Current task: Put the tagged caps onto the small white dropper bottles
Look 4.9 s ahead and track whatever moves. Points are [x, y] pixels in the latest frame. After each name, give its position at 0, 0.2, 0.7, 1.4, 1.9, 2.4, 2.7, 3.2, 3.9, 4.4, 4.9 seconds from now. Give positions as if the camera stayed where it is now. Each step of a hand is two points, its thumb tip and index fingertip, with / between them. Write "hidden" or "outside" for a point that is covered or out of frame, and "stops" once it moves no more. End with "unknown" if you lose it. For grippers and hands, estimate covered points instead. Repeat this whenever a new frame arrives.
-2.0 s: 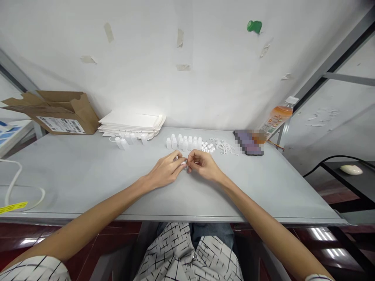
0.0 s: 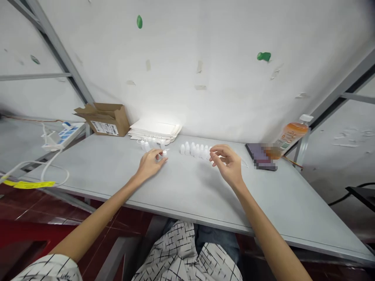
small white capped dropper bottle: [163, 155] [153, 154] [151, 150] [150, 147] stops
small white dropper bottle: [182, 149] [182, 149] [182, 149] [182, 149] [182, 149] [182, 149] [182, 149] [182, 149] [181, 146] [188, 153] [190, 158]
left hand: [167, 158]/[165, 155] [158, 156]/[155, 156] [155, 153]/[150, 157] [154, 151]/[150, 155] [154, 150]/[150, 154] [154, 150]/[149, 154] [160, 153]/[155, 159] [186, 150]/[182, 143] [183, 149]/[180, 148] [189, 157]/[186, 157] [190, 162]/[189, 160]
right hand: [211, 153]/[210, 154] [211, 154]/[210, 155] [209, 156]/[209, 160] [210, 155]/[209, 161] [210, 156]/[209, 161] [211, 155]/[210, 161] [224, 148]/[223, 153] [241, 149]/[239, 152] [233, 162]/[233, 163] [238, 154]/[238, 155] [238, 150]/[240, 152]

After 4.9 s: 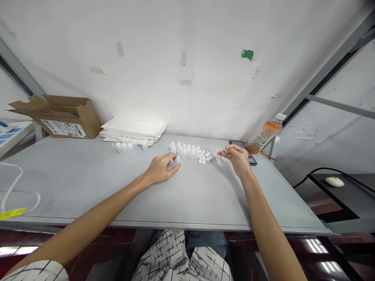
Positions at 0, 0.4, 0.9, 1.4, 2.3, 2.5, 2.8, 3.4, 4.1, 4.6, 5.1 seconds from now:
small white dropper bottle: [177, 161] [179, 160] [179, 157] [182, 160] [180, 164] [180, 163] [178, 163] [180, 163] [179, 165] [179, 160] [181, 154]
thin white plastic tether tag: [220, 155] [205, 151] [198, 155] [200, 157] [189, 162] [188, 163] [187, 163] [190, 164] [189, 165] [188, 162] [190, 161]
left hand: [178, 164]/[176, 162] [179, 168]/[180, 165] [181, 166]/[180, 165] [181, 167]/[179, 165] [181, 170]/[183, 166] [182, 170]/[184, 166] [181, 170]/[183, 168] [181, 170]/[183, 167] [182, 169]/[184, 167] [181, 166]/[184, 163] [184, 163]/[186, 159]
right hand: [225, 149]/[227, 150] [207, 154]/[207, 151] [198, 159]/[200, 157] [198, 158]/[200, 157] [188, 165]/[187, 162] [186, 166]/[186, 163] [184, 166]/[183, 164] [184, 167]/[183, 165] [184, 166]/[183, 166] [185, 163]/[185, 163] [187, 162]/[187, 162]

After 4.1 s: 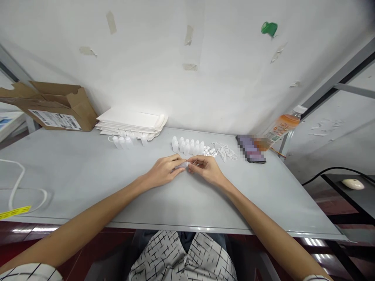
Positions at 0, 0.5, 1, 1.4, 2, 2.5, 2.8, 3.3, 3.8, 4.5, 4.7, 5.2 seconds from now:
thin white plastic tether tag: [192, 163] [191, 160] [194, 160] [194, 161] [191, 165] [198, 160] [197, 162] [195, 163] [196, 164] [198, 168] [197, 171] [196, 174]
left hand: [184, 167]/[187, 164] [183, 164]/[187, 160] [187, 161]/[189, 157] [190, 161]/[192, 160] [185, 168]/[192, 163] [188, 163]/[191, 157] [189, 166]/[191, 161] [187, 166]/[191, 161] [187, 167]/[191, 161] [189, 167]/[192, 165] [187, 167]/[191, 165] [185, 169]/[190, 163]
right hand: [187, 164]/[186, 164] [188, 162]/[189, 161] [191, 161]/[190, 160] [190, 163]/[192, 161] [190, 167]/[193, 163] [192, 162]/[195, 158] [190, 164]/[190, 163] stops

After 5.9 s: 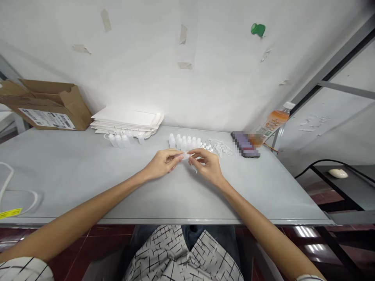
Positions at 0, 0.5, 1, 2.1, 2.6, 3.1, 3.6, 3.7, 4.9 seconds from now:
thin white plastic tether tag: [192, 165] [189, 162] [190, 160] [191, 163] [191, 159] [192, 156] [192, 158] [192, 158] [191, 161]
right hand: [190, 158]/[188, 154] [188, 159]/[184, 159] [189, 160]/[189, 159] [188, 161]/[189, 160] [189, 159]/[189, 157] [189, 160]/[189, 154] [189, 159]/[189, 159] [189, 158]/[189, 159] [190, 161]/[192, 161]

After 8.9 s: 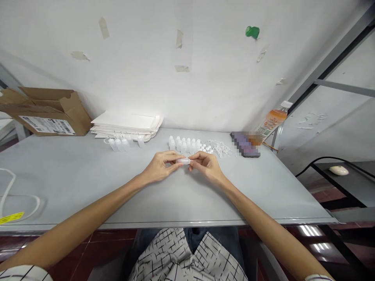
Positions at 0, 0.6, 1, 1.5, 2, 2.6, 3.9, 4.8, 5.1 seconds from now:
thin white plastic tether tag: [191, 161] [189, 160] [194, 156] [193, 163] [192, 168] [194, 167] [182, 173] [183, 173] hidden
small white bottle cap: hidden hidden hidden hidden [206, 158] [192, 160] [188, 162] stops
left hand: [184, 164]/[187, 160] [184, 164]/[187, 161] [185, 161]/[187, 158] [185, 161]/[184, 164] [187, 164]/[187, 167] [187, 163]/[187, 167] [186, 165]/[187, 165] [187, 166]/[188, 165] [187, 168]/[188, 160]
right hand: [189, 162]/[190, 161] [189, 160]/[187, 160] [216, 144]/[215, 147] [209, 155]/[206, 154] [210, 158]/[208, 160] [197, 159]/[197, 161] [188, 163]/[186, 165] [189, 158]/[193, 170] [189, 159]/[195, 175]

